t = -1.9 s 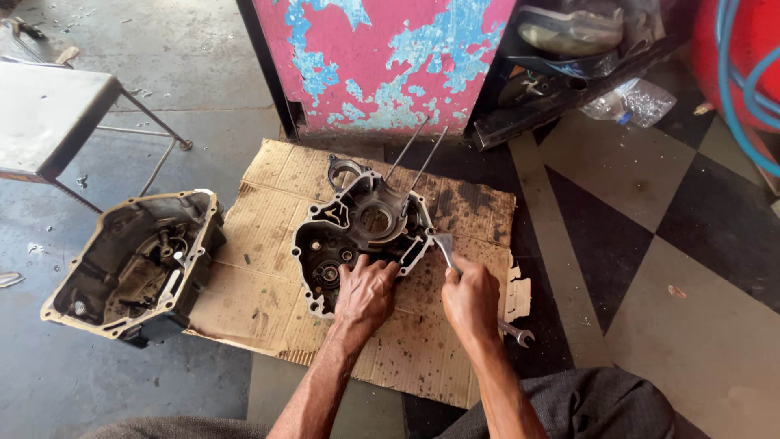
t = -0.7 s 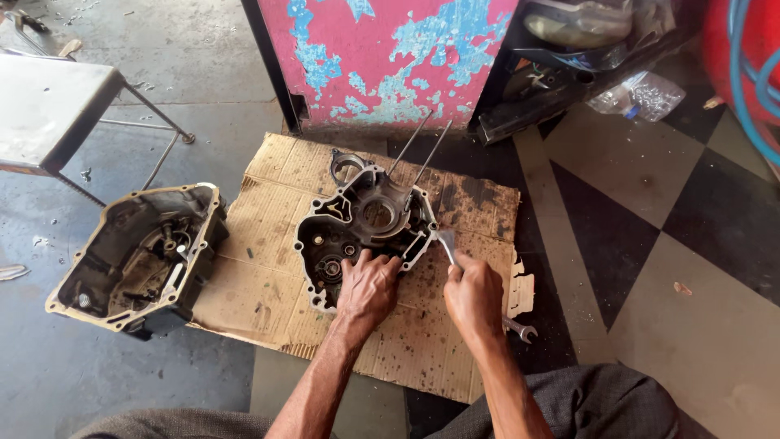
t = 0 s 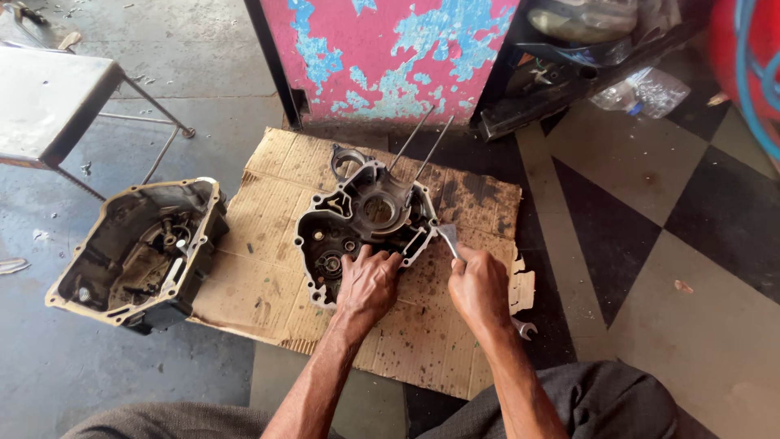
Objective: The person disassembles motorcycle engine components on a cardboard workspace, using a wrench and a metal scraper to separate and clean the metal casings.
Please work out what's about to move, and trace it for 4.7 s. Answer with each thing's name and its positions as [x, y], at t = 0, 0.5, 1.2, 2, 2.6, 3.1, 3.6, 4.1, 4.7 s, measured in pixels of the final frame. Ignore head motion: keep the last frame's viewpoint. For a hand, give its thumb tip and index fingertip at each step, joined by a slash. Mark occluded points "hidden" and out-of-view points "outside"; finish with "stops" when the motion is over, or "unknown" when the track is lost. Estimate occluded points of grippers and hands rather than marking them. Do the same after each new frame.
metal scraper: [456, 249] [466, 246] [466, 245] [474, 200] [469, 241] [471, 235] [473, 219] [497, 221] [470, 238]
right hand: [456, 259]/[460, 245] [470, 261]/[469, 246] [470, 255]/[465, 242] [492, 216]/[482, 201] [476, 258]/[473, 242] [485, 249]/[477, 240] [486, 228]/[474, 214] [511, 234]/[503, 220] [483, 256]/[478, 242]

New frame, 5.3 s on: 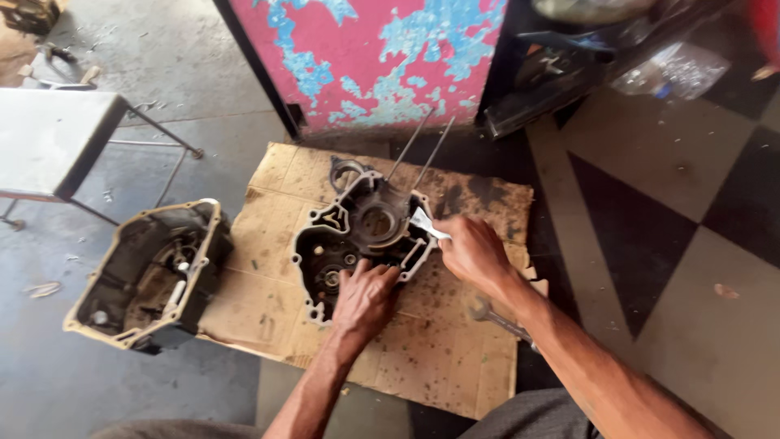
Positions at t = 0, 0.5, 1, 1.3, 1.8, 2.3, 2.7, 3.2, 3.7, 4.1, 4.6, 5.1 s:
engine crankcase half with two long studs: [363, 244] [361, 242] [351, 252] [355, 248] [377, 216] [372, 208] [368, 218] stops
metal scraper: [436, 230] [484, 230] [449, 203] [434, 200] [464, 216] [488, 245] [478, 254] [466, 264] [462, 251] [460, 250] [452, 253] [452, 260]
left hand: [396, 292]/[394, 284] [405, 290]/[392, 284] [322, 279]/[270, 256] [303, 284]/[276, 260] [315, 213]/[312, 188] [372, 231]/[331, 207] [304, 245]/[275, 210] [302, 222]/[276, 201] [299, 240]/[283, 204] stops
right hand: [442, 237]/[434, 223] [493, 253]/[494, 239] [443, 218]/[443, 217] [430, 216]/[442, 233] [455, 232]/[449, 233] [487, 268]/[489, 254] [481, 278]/[482, 250] [474, 287]/[472, 262] [483, 264]/[467, 246] [477, 260]/[462, 247] [472, 260]/[453, 247] [468, 273]/[454, 260]

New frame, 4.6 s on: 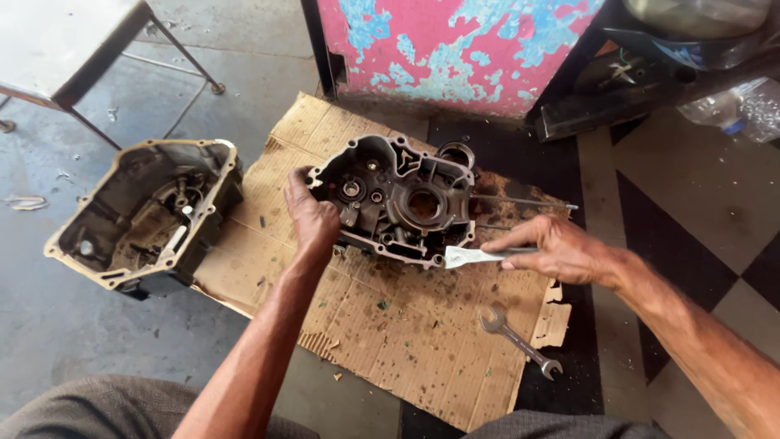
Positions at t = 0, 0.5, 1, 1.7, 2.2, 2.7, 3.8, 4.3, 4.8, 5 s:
engine crankcase half with two long studs: [394, 200] [393, 197] [392, 197] [392, 197] [390, 198] [395, 190] [400, 182] stops
metal scraper: [485, 256] [482, 263] [505, 257] [477, 277] [488, 263] [477, 285] [486, 258] [485, 256] [487, 249] [490, 247]
left hand: [317, 212]/[312, 168] [321, 208]/[310, 170] [321, 204]/[311, 169] [321, 207]/[312, 168] [374, 203]/[354, 171] [428, 251]/[413, 228] [439, 240]/[423, 220] stops
right hand: [507, 268]/[486, 249] [498, 280]/[484, 263] [522, 288]/[515, 268] [489, 302]/[487, 279] [503, 290]/[498, 266] [483, 310]/[484, 284] [492, 282]/[493, 262] [494, 274]/[492, 260] [498, 271]/[495, 255] [500, 262]/[495, 246]

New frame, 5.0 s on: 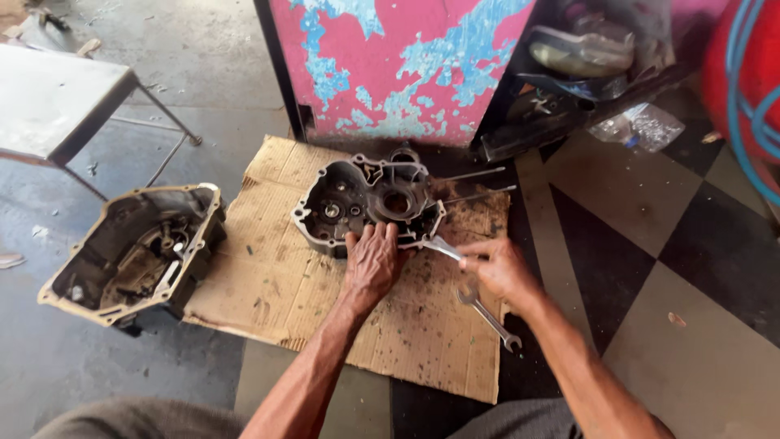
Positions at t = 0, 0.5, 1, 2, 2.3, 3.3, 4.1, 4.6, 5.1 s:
metal scraper: [452, 251] [477, 260] [452, 261] [448, 252] [450, 251] [467, 234] [478, 232] [460, 253] [442, 244]
right hand: [462, 262]/[457, 250] [488, 282]/[488, 266] [461, 279]/[458, 264] [459, 264]/[457, 253] [460, 265]/[457, 253] [485, 246]/[479, 235] [487, 253]/[478, 243] [465, 270]/[465, 254] [458, 259]/[451, 248]

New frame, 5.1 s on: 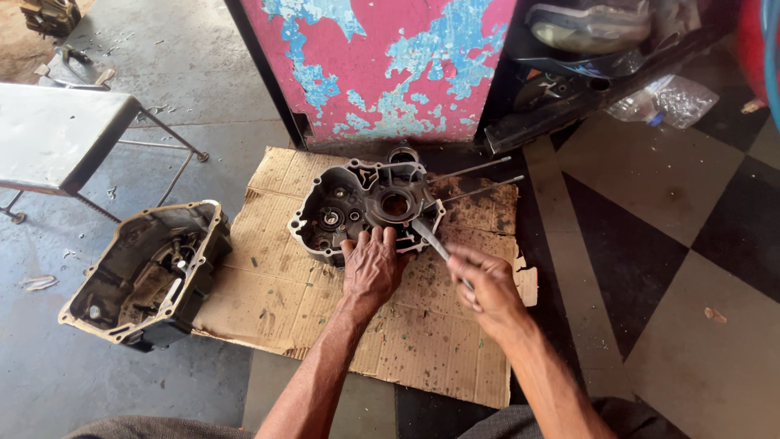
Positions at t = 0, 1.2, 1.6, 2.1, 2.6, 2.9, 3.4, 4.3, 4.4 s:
metal scraper: [439, 248] [475, 242] [478, 245] [472, 250] [469, 234] [467, 228] [454, 220] [438, 216] [439, 220]
left hand: [411, 256]/[392, 240] [393, 197]/[390, 187] [423, 227]/[426, 228] [374, 230]/[361, 217] [369, 245]/[357, 236] stops
right hand: [456, 263]/[449, 252] [483, 262]/[482, 249] [481, 263]/[479, 250] [479, 264]/[475, 252] [488, 241]/[477, 232] [484, 231]/[473, 221] [473, 215]/[462, 208] [455, 204]/[447, 203] [456, 208]/[449, 206]

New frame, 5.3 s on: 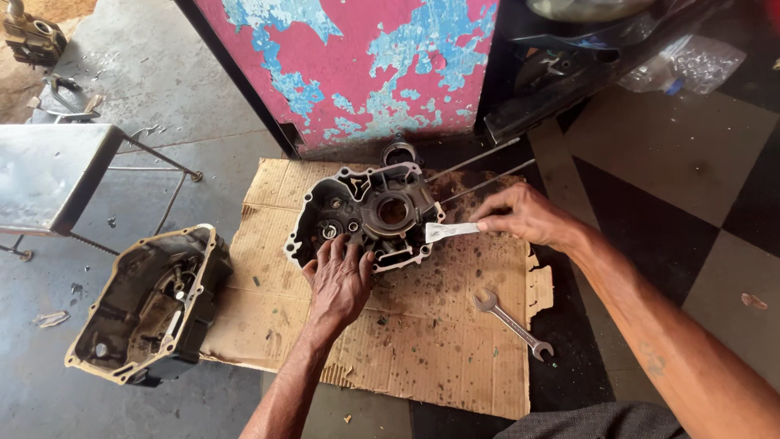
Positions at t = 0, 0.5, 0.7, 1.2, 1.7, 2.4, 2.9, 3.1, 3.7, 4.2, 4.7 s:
metal scraper: [458, 229] [461, 229] [453, 227] [452, 228] [468, 226] [463, 232] [491, 264] [488, 269] [464, 251] [458, 251] [453, 249]
left hand: [370, 257]/[360, 247] [371, 257]/[361, 247] [371, 257]/[360, 247] [372, 256]/[359, 246] [369, 257]/[359, 245] [369, 254]/[355, 242] [399, 256]/[381, 246] [408, 253]/[393, 233] [414, 256]/[402, 241] [414, 257]/[404, 242] [418, 258]/[409, 243]
right hand: [481, 229]/[475, 225] [482, 226]/[475, 220] [474, 223]/[465, 217] [472, 223]/[465, 218] [493, 226]/[488, 224] [482, 238]/[481, 235] [503, 289]/[502, 272] [497, 290]/[494, 270] [474, 269]/[474, 256] [463, 258]/[464, 246] [464, 264]/[467, 255]

